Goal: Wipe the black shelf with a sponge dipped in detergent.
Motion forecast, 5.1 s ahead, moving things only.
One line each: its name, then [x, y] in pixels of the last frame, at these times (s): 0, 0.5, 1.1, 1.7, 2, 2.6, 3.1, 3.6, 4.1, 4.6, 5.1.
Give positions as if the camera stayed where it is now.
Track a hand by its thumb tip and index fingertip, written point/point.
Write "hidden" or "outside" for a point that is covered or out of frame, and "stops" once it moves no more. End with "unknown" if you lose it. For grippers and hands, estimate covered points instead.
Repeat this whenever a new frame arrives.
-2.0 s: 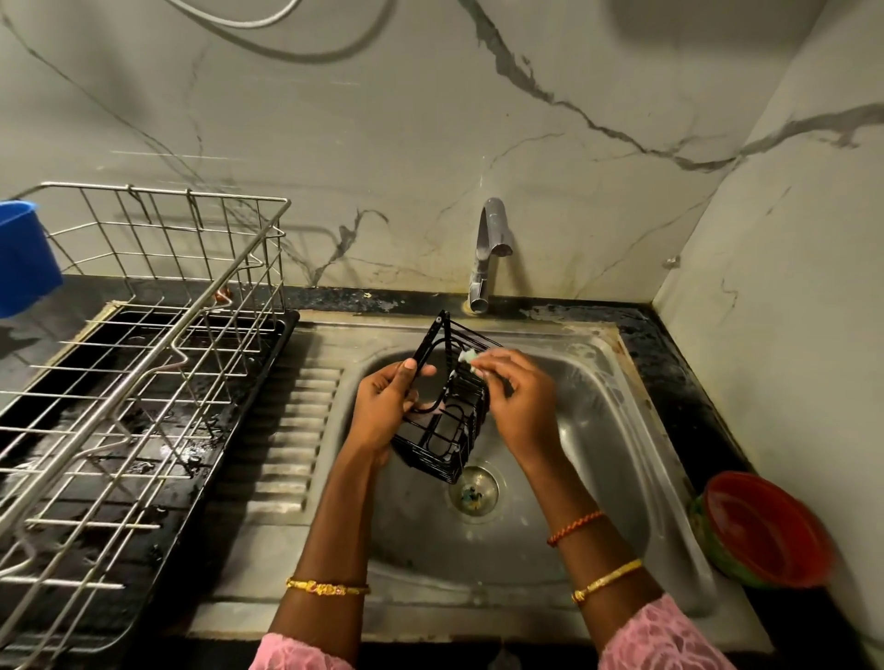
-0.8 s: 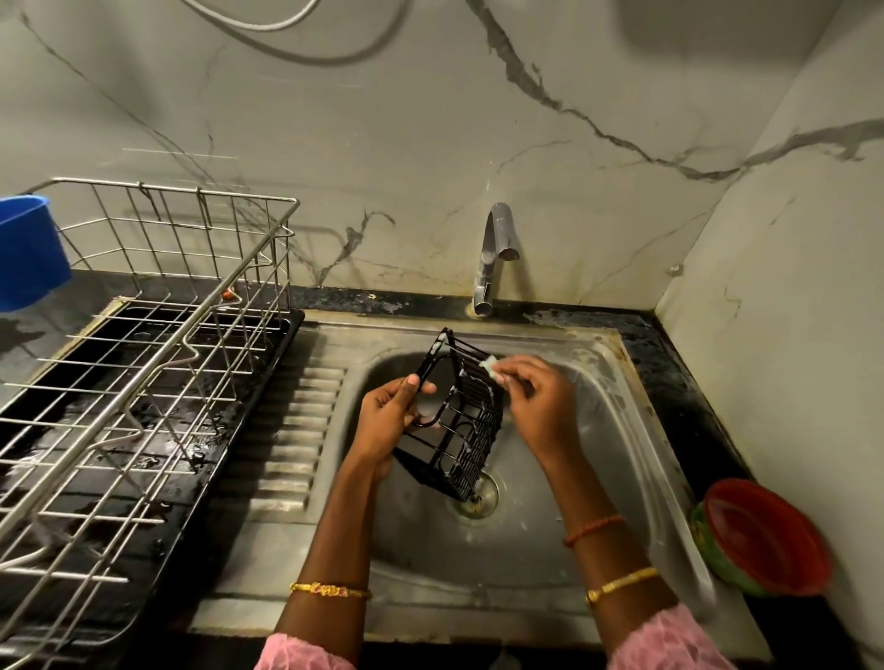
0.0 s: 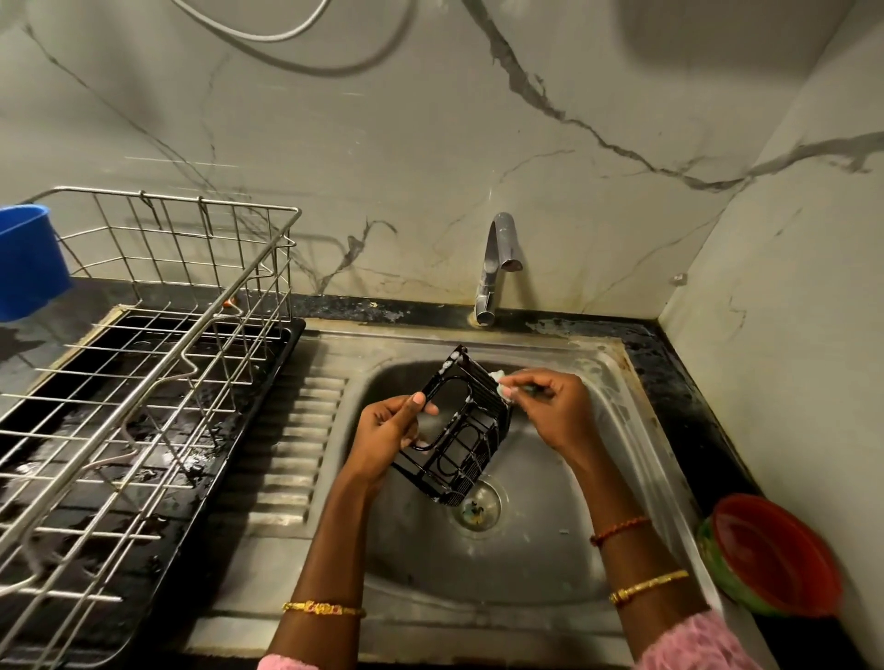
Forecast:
black wire shelf basket: [453, 428] [440, 482] [485, 436] [463, 433] [462, 435] [459, 431] [452, 425] [449, 430] [480, 422] [468, 427] [453, 434]
small green soapy sponge: [503, 384] [463, 414] [463, 397] [462, 380] [480, 375] [448, 376] [520, 338] [442, 380] [400, 416] [419, 422] [453, 464]
left hand: [421, 396]/[438, 414] [412, 360]/[432, 401] [378, 376]/[387, 379] [370, 359]/[395, 395] [365, 361]/[389, 395] [362, 368]/[399, 399] [350, 369]/[379, 412] [353, 372]/[394, 385] [359, 372]/[386, 404] [365, 375]/[403, 401] [356, 380]/[389, 388]
right hand: [505, 388]/[503, 375] [453, 420]/[446, 405] [412, 405]/[393, 392] [477, 391]/[459, 368] [505, 371]/[486, 358] [475, 368]/[453, 359] [527, 339]/[514, 332] [448, 386]/[429, 375] [403, 421]/[395, 410] [418, 425]/[407, 409] [454, 469]/[451, 456]

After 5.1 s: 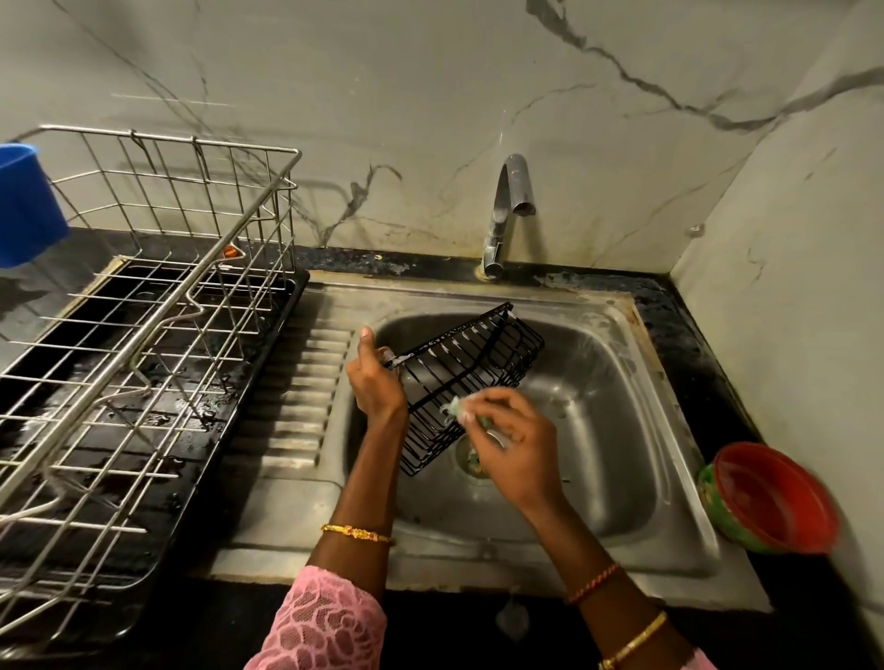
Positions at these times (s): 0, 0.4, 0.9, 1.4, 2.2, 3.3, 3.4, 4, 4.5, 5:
black wire shelf basket: [461, 383] [464, 381] [465, 386] [466, 379] [456, 376] stops
small green soapy sponge: [461, 410] [436, 360] [437, 363] [464, 402] [450, 365] [481, 349] [460, 332] [459, 351] [476, 404] [454, 328]
left hand: [364, 328]/[396, 337] [369, 324]/[406, 342] [377, 325]/[415, 346] [368, 331]/[390, 348] [360, 333]/[388, 337] [363, 329]/[391, 338] [367, 326]/[393, 340] [372, 319]/[400, 329] [352, 323]/[371, 343] [358, 324]/[387, 343]
right hand: [462, 415]/[459, 402] [433, 366]/[429, 360] [432, 369]/[425, 356] [467, 416]/[465, 398] [437, 365]/[433, 360] [474, 352]/[478, 337] [457, 329]/[455, 319] [461, 354]/[455, 347] [477, 406]/[474, 389] [446, 327]/[445, 320]

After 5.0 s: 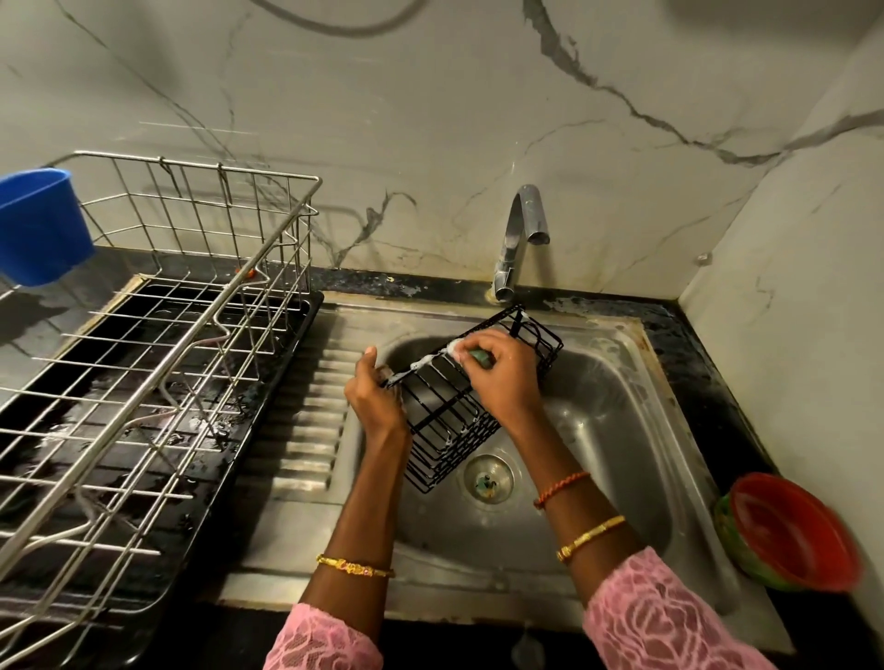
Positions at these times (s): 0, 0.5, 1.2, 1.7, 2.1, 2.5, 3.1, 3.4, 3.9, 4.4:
black wire shelf basket: [464, 398] [447, 383] [463, 393] [472, 403] [469, 399] [482, 405] [486, 401] [475, 399] [486, 396] [485, 394]
small green soapy sponge: [468, 352] [484, 368] [476, 336] [485, 351] [529, 415] [505, 337] [511, 343] [546, 419] [522, 319] [517, 328]
left hand: [374, 347]/[403, 367] [353, 350]/[371, 363] [368, 348]/[382, 366] [376, 354]/[397, 351] [373, 357]/[397, 364] [385, 350]/[408, 354] [386, 350]/[404, 364] [375, 359]/[393, 370] [378, 338]/[412, 363] [381, 339]/[415, 367]
right hand: [460, 351]/[459, 345] [477, 369]/[472, 361] [465, 333]/[462, 326] [478, 352]/[473, 344] [529, 406]/[526, 394] [500, 338]/[496, 331] [512, 349]/[507, 338] [540, 420]/[541, 408] [514, 321]/[511, 311] [509, 328]/[503, 321]

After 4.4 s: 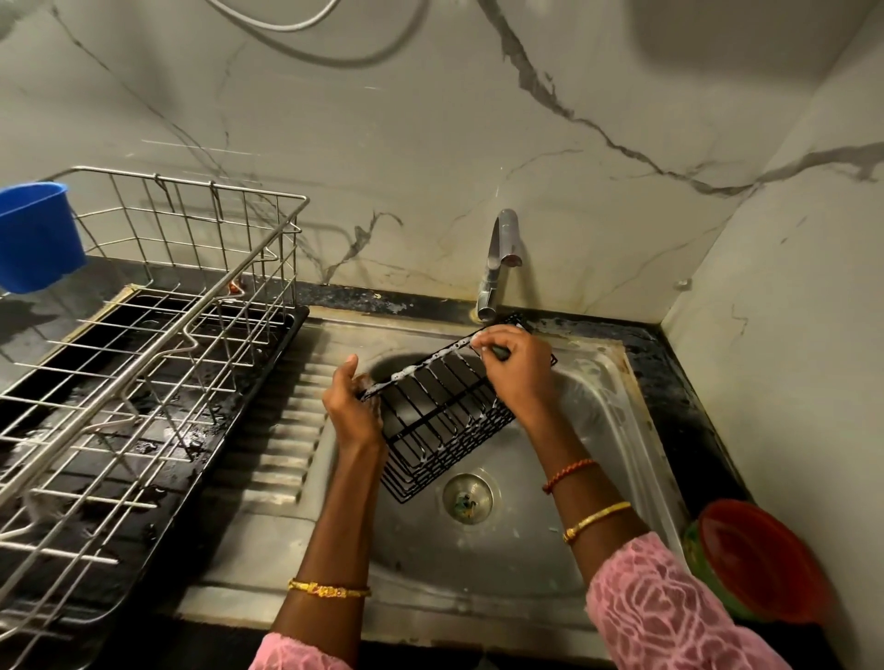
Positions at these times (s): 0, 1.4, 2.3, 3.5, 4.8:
black wire shelf basket: [453, 412] [435, 411] [449, 407] [462, 399] [464, 441]
small green soapy sponge: [490, 347] [510, 370] [556, 360] [541, 346] [451, 344]
left hand: [354, 354]/[384, 382] [335, 359]/[346, 382] [353, 360]/[368, 371] [359, 373]/[371, 393] [431, 346]/[437, 407]
right hand: [482, 347]/[477, 340] [511, 371]/[504, 360] [552, 359]/[550, 338] [546, 350]/[539, 336] [457, 343]/[448, 323]

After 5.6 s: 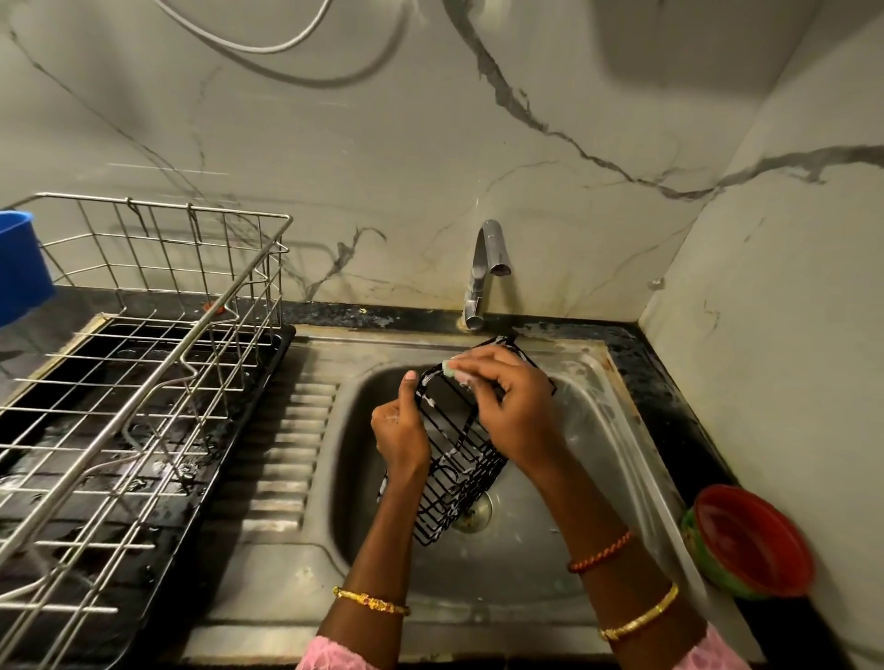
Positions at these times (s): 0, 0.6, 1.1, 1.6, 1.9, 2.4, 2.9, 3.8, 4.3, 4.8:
black wire shelf basket: [460, 442] [468, 437] [446, 442] [453, 436] [444, 438] [454, 439] [439, 439] [438, 439] [431, 436] [442, 434]
small green soapy sponge: [453, 370] [511, 342] [444, 363] [495, 368] [449, 387] [469, 345] [443, 423] [457, 380] [466, 369] [482, 420]
left hand: [410, 372]/[412, 422] [399, 390]/[404, 419] [397, 385]/[409, 423] [388, 384]/[403, 403] [385, 384]/[396, 422] [397, 384]/[396, 427] [387, 384]/[396, 426] [380, 379]/[400, 418] [360, 392]/[387, 408] [366, 393]/[394, 407]
right hand: [472, 374]/[455, 358] [525, 336]/[513, 327] [469, 373]/[451, 354] [517, 365]/[496, 354] [485, 387]/[456, 378] [486, 345]/[474, 332] [467, 427]/[439, 414] [453, 382]/[457, 381] [459, 375]/[460, 356] [491, 427]/[489, 410]

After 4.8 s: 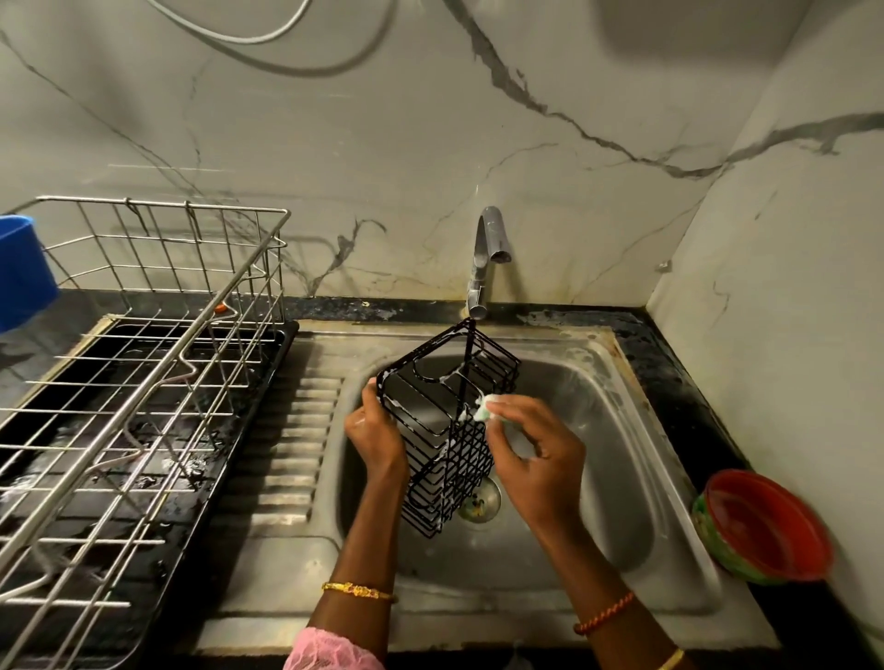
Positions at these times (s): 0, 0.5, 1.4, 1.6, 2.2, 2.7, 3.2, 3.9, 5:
black wire shelf basket: [446, 424] [442, 418] [439, 412] [445, 421] [465, 420] [463, 422] [457, 453] [444, 425] [436, 415]
small green soapy sponge: [485, 409] [481, 373] [501, 329] [467, 321] [501, 364] [519, 417] [436, 367] [482, 400] [473, 410]
left hand: [369, 385]/[396, 399] [364, 384]/[388, 394] [353, 381]/[377, 391] [361, 382]/[396, 387] [412, 342]/[441, 376] [420, 330]/[428, 388] [397, 337]/[447, 383] [394, 347]/[423, 392] [398, 351]/[409, 407]
right hand: [494, 416]/[492, 399] [494, 380]/[489, 363] [510, 333]/[505, 316] [476, 320]/[464, 307] [506, 368]/[499, 348] [519, 422]/[517, 400] [440, 370]/[427, 357] [467, 408]/[466, 392] [478, 419]/[468, 405]

